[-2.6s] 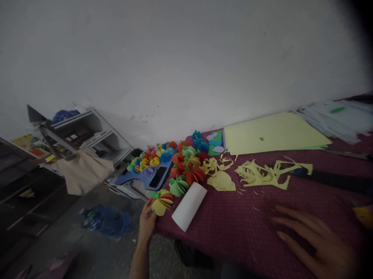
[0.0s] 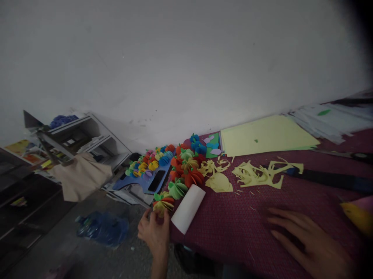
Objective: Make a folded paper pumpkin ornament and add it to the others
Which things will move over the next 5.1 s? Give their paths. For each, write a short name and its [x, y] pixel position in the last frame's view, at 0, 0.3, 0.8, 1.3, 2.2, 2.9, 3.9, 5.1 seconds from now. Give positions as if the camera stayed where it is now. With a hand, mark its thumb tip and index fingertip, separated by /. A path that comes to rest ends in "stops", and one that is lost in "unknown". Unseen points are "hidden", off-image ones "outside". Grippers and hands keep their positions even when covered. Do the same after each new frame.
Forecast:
stack of folded yellow paper pieces: [219, 183] [219, 183] [219, 183] [219, 183] [215, 183] [216, 182] [217, 185] [197, 187]
left hand: [163, 211]/[159, 213] [162, 212]/[160, 211] [159, 212]/[160, 212] [162, 213]/[162, 212] [184, 229]/[183, 221] [212, 201]/[218, 200] [208, 176]/[216, 176] [186, 181]/[187, 173]
right hand: [273, 236]/[265, 221] [273, 235]/[265, 221] [269, 236]/[261, 222] [177, 225]/[174, 218] [219, 186]/[215, 185] [221, 189]/[222, 183] [225, 192]/[213, 184] [224, 177]/[215, 172]

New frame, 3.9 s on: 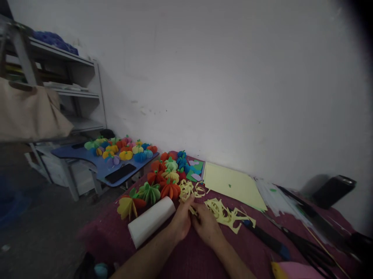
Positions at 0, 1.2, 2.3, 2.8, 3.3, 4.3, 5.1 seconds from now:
stack of folded yellow paper pieces: [191, 208] [174, 201] [179, 203] [189, 207] [194, 209] [204, 203] [183, 183]
left hand: [192, 195]/[196, 199] [171, 190]/[173, 182] [175, 190]/[178, 184] [187, 193]/[196, 193] [194, 198]/[201, 196] [206, 191]/[212, 194] [183, 175]/[188, 172]
right hand: [196, 218]/[188, 205] [200, 203]/[192, 194] [191, 207]/[191, 204] [195, 202]/[192, 202] [197, 220]/[193, 208] [215, 233]/[210, 231] [208, 206]/[208, 200]

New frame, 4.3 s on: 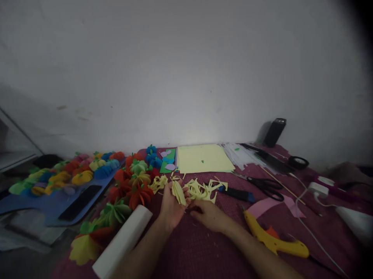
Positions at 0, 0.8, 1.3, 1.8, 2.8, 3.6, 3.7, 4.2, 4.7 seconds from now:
stack of folded yellow paper pieces: [178, 193] [149, 184] [147, 185] [154, 185] [166, 188] [187, 199] [189, 199] [190, 201] [192, 205]
large tangle of yellow paper offcuts: [203, 190] [201, 189] [184, 186] [184, 185] hidden [171, 189] stops
left hand: [175, 182]/[182, 181] [144, 178]/[150, 172] [143, 178]/[148, 172] [149, 177]/[155, 173] [162, 180]/[168, 174] [184, 190]/[189, 186] [184, 189]/[190, 186] [187, 200]/[192, 191] [192, 194]/[195, 195]
right hand: [194, 217]/[190, 216] [184, 192]/[184, 186] [162, 185]/[164, 177] [211, 182]/[211, 177] unknown

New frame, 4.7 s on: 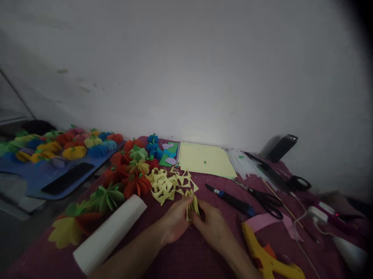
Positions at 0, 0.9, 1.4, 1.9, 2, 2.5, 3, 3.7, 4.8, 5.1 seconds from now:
stack of folded yellow paper pieces: [192, 206] [190, 208] [193, 219] [191, 214] [190, 211] [188, 208] [188, 204] [191, 199] stops
left hand: [195, 195]/[198, 196] [197, 195]/[199, 197] [196, 193]/[208, 218] [197, 201]/[203, 206] [195, 199]/[201, 204] [191, 188]/[198, 197] [193, 191]/[195, 192] [193, 196]/[197, 193] [194, 199]/[194, 186] [195, 200]/[194, 187]
right hand: [194, 211]/[190, 209] [191, 225]/[189, 199] [194, 243]/[190, 198] [195, 225]/[194, 192] [193, 221]/[195, 191] [194, 211]/[190, 209] [196, 209]/[191, 202] [192, 212]/[191, 204] [200, 205]/[198, 213] [199, 205]/[195, 208]

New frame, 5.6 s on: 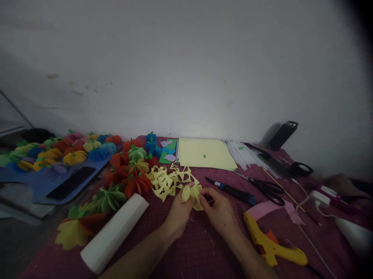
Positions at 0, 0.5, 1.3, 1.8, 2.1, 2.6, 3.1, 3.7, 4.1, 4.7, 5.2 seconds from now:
left hand: [199, 196]/[195, 183] [191, 188]/[197, 185] [191, 190]/[198, 183] [194, 194]/[198, 187] [191, 191]/[195, 184] [191, 189]/[196, 184] [192, 191]/[196, 185] [191, 190]/[196, 184] [189, 189]/[195, 183] [190, 191]/[195, 182] [193, 193]/[198, 186]
right hand: [201, 196]/[198, 195] [204, 197]/[196, 194] [196, 202]/[194, 198] [198, 201]/[194, 198] [201, 199]/[196, 198] [203, 196]/[198, 193] [197, 198]/[196, 195] [202, 195]/[199, 194] stops

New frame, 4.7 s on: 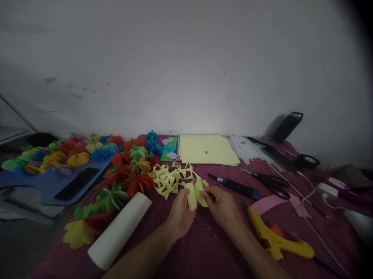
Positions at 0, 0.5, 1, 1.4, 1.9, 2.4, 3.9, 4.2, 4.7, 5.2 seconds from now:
right hand: [204, 192]/[201, 195] [204, 194]/[198, 192] [198, 202]/[196, 190] [203, 195]/[199, 196] [204, 191]/[201, 192] [197, 197]/[195, 193] [204, 192]/[200, 199] [205, 192]/[199, 184] [198, 200]/[195, 194] [200, 199]/[196, 194]

